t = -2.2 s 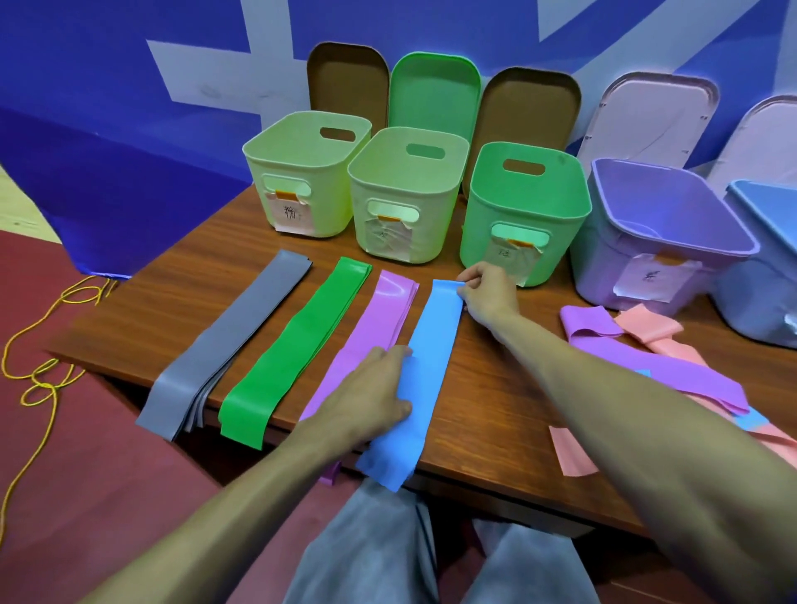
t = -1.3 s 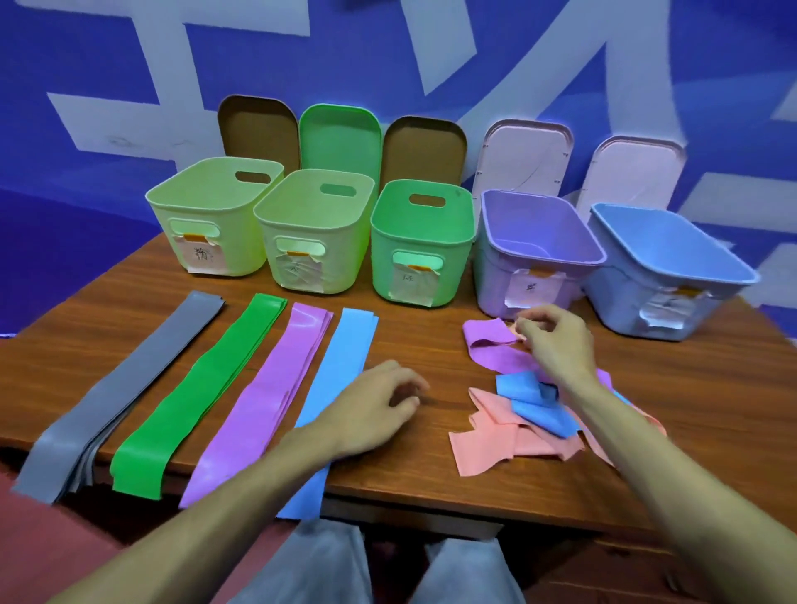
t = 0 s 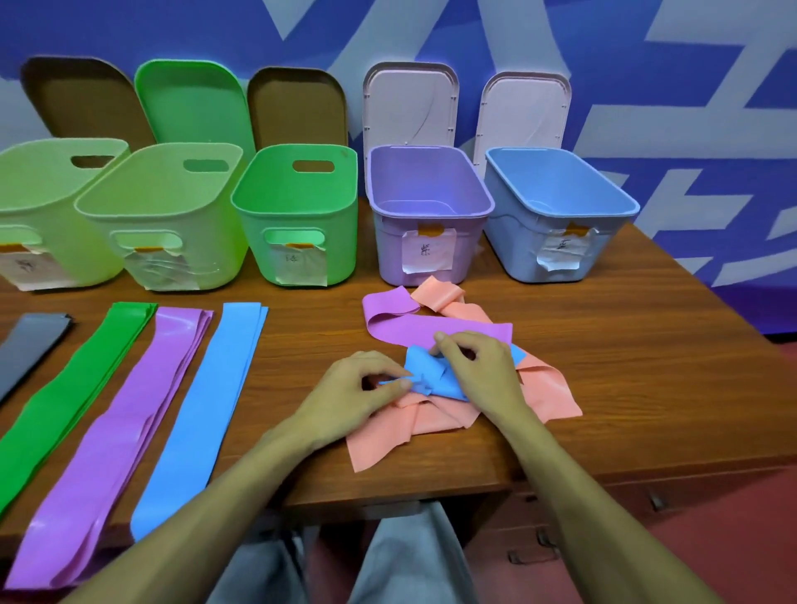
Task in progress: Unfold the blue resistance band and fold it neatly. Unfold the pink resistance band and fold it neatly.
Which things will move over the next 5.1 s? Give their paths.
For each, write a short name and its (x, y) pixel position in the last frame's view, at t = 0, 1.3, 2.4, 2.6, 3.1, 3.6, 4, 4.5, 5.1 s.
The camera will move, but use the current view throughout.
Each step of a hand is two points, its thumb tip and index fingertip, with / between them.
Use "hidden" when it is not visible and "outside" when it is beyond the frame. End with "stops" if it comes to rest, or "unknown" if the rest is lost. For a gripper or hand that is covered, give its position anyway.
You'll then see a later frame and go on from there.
blue resistance band: (433, 372) (225, 265) (248, 256) (145, 357) (163, 420) (195, 409) (184, 404) stops
pink resistance band: (438, 415) (438, 415) (438, 415) (438, 415) (438, 415) (438, 415) (438, 415) (249, 463) (204, 401)
left hand: (406, 385)/(416, 381) (330, 321)/(327, 268) (257, 259)/(262, 263) (165, 347)/(169, 353) (164, 446)/(168, 437) (170, 448)/(193, 405) (202, 402)/(196, 397) (233, 399)/(271, 378) (264, 372)/(283, 341)
right hand: (438, 336)/(433, 355) (307, 115)/(276, 90) (375, 177)/(367, 164) (294, 247)/(283, 235) (235, 303)/(225, 295) (256, 306)/(250, 302) (269, 343)/(270, 342) (329, 411)/(335, 404) (301, 274)/(279, 269)

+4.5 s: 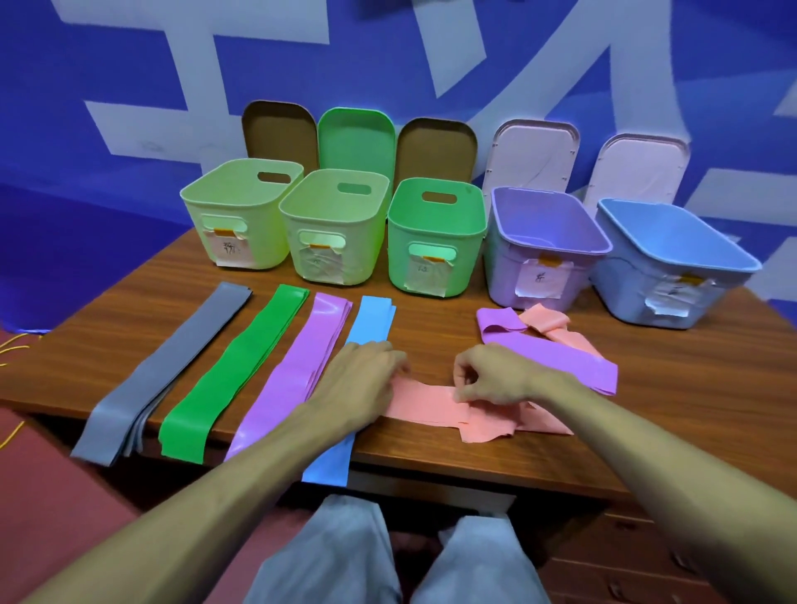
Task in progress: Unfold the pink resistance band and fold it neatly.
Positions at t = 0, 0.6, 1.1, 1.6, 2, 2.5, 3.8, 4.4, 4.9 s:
pink resistance band: (432, 405) (433, 342) (453, 275) (441, 378) (419, 384) (419, 391) (417, 398) stops
pink resistance band: (513, 421) (513, 421) (513, 421) (513, 421) (513, 421) (513, 421) (541, 391) (540, 244) (466, 288)
left hand: (388, 369)/(414, 359) (417, 351)/(430, 331) (453, 342)/(472, 329) (424, 415)/(419, 414) (408, 409)/(402, 357) (414, 387)/(430, 361) (522, 304)/(531, 296) (549, 100)/(550, 82) (454, 351)/(458, 330)
right hand: (453, 397)/(460, 392) (470, 276)/(457, 270) (503, 162)/(477, 119) (453, 269)/(445, 252) (424, 290)/(415, 283) (435, 304)/(426, 297) (542, 360)/(527, 325) (536, 174)/(524, 167) (478, 183)/(476, 173)

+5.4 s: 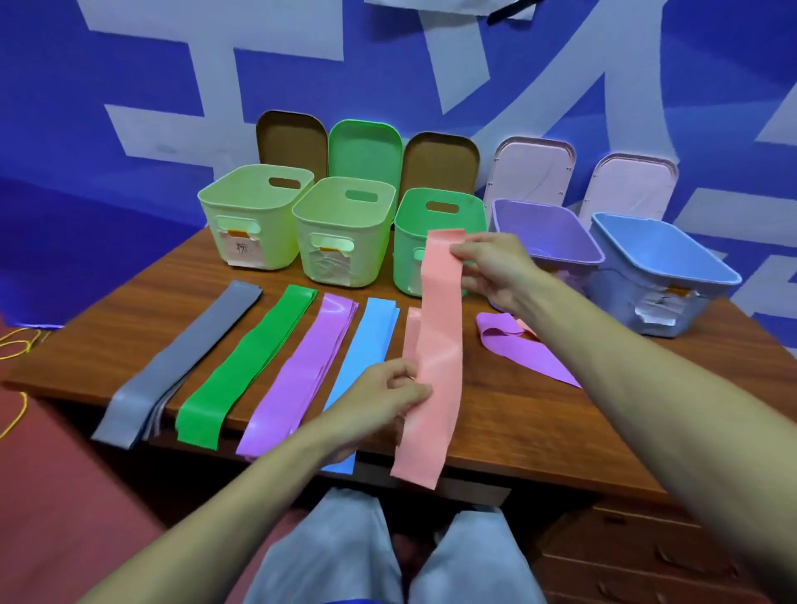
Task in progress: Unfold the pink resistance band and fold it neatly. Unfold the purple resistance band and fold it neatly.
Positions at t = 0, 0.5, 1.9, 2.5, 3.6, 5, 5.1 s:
pink resistance band: (440, 355) (421, 378) (419, 396) stops
purple resistance band: (523, 350) (523, 350) (533, 352) (560, 338) (350, 318) (309, 375) (310, 373)
left hand: (430, 388)/(429, 389) (418, 404)/(409, 378) (451, 356)/(442, 337) (512, 306)/(523, 305) (330, 299)/(326, 303) (286, 377)/(292, 339) (294, 378)/(299, 343)
right hand: (449, 252)/(446, 245) (424, 293)/(425, 290) (528, 331)/(526, 321) (546, 290)/(549, 298) (421, 329)/(414, 317) (330, 307)/(325, 292) (334, 305)/(326, 290)

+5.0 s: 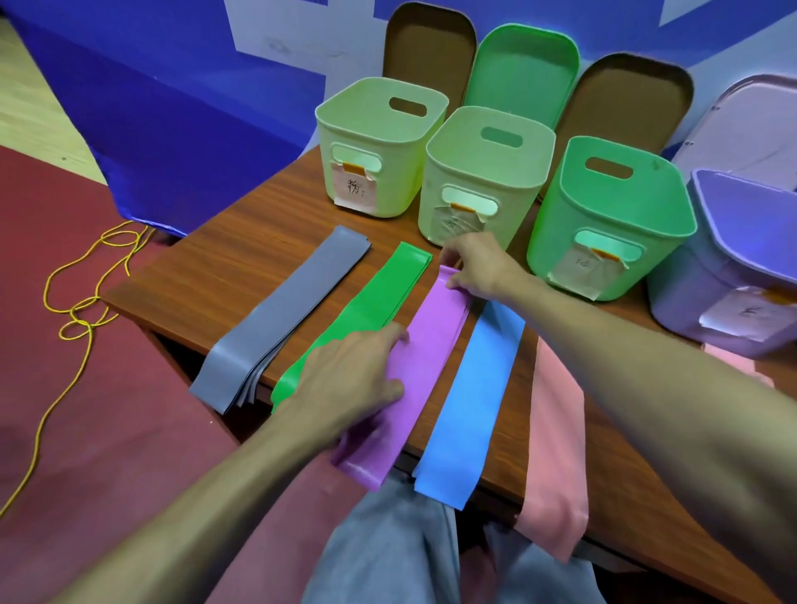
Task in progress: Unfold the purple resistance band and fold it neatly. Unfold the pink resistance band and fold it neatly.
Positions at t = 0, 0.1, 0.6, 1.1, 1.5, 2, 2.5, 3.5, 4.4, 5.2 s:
pink resistance band: (737, 364) (737, 364) (737, 364) (731, 396) (737, 397) (755, 402) (771, 383) (609, 415) (560, 418) (555, 422)
left hand: (399, 372)/(410, 325) (409, 377)/(417, 331) (518, 368)/(533, 353) (694, 404)/(715, 400) (744, 404)/(748, 390) (751, 393)/(750, 401) outside (594, 477)/(607, 439) (571, 447)/(555, 404) (559, 468)/(569, 432)
right hand: (448, 283)/(445, 263) (453, 282)/(446, 260) (587, 311)/(576, 298) (753, 403)/(755, 382) (749, 407)/(749, 383) (763, 414)/(763, 413) outside (684, 296)/(676, 284) (580, 315)/(577, 307) (583, 319)/(586, 309)

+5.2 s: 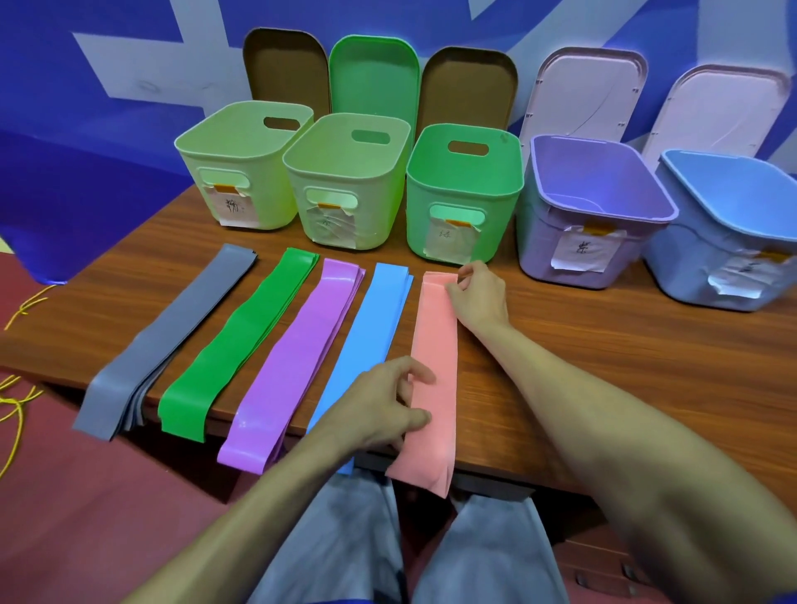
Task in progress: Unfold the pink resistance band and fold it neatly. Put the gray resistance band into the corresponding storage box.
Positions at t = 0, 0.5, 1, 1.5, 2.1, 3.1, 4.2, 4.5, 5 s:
pink resistance band: (435, 376) (437, 363) (437, 374) (433, 296) stops
gray resistance band: (168, 334) (168, 334) (168, 334) (168, 334) (176, 318) (126, 317) (288, 3) (330, 170) (330, 170)
gray resistance band: hidden hidden hidden hidden hidden (195, 257) outside (352, 169) hidden
left hand: (427, 413)/(435, 380) (438, 421)/(441, 382) (427, 370)/(435, 369) (211, 258)/(227, 255) (211, 239)/(220, 232) (165, 198)/(166, 193) outside (309, 106)/(313, 108) (212, 239)/(222, 233)
right hand: (455, 282)/(459, 273) (453, 316)/(453, 295) (452, 304)/(451, 300) (313, 249)/(308, 248) (248, 251)/(255, 252) (179, 204)/(166, 197) outside (366, 115)/(361, 115) (278, 218)/(269, 213)

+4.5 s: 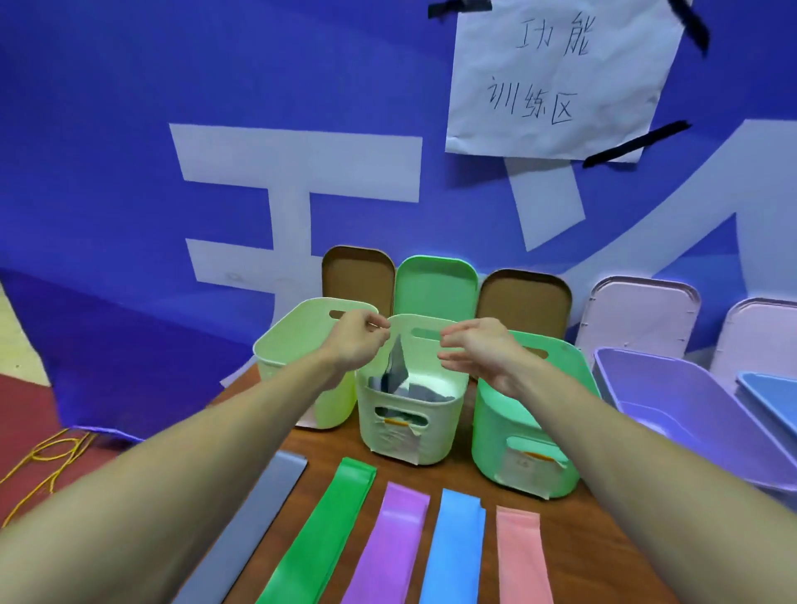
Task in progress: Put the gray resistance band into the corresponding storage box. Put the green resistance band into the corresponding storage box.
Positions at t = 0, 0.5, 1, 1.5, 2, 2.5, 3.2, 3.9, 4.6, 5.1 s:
gray resistance band: (247, 526) (247, 526) (218, 564) (220, 563) (191, 586) (235, 404) (399, 348) (413, 386) stops
gray resistance band: hidden hidden hidden hidden (279, 479) (321, 369) (425, 358) (436, 385) stops
green resistance band: (320, 538) (320, 538) (320, 538) (320, 538) (320, 538) (320, 538) (320, 538) (297, 559) (287, 569) outside
green resistance band: hidden hidden hidden hidden hidden hidden hidden hidden (343, 514) (330, 536)
left hand: (389, 332)/(391, 332) (271, 458)/(283, 454) (277, 455)/(285, 444) (259, 453)/(261, 450) (234, 422)/(247, 423) (222, 279)/(239, 292) (379, 309)/(386, 308) (351, 470)/(357, 463) (319, 454)/(319, 452) (297, 440)/(307, 436)
right hand: (445, 346)/(438, 341) (349, 449)/(340, 444) (317, 449)/(304, 448) (289, 447)/(297, 455) (282, 459)/(287, 456) (329, 299)/(333, 287) (437, 318)/(437, 305) (385, 466)/(375, 463) (367, 472)/(367, 469) (351, 463)/(349, 462)

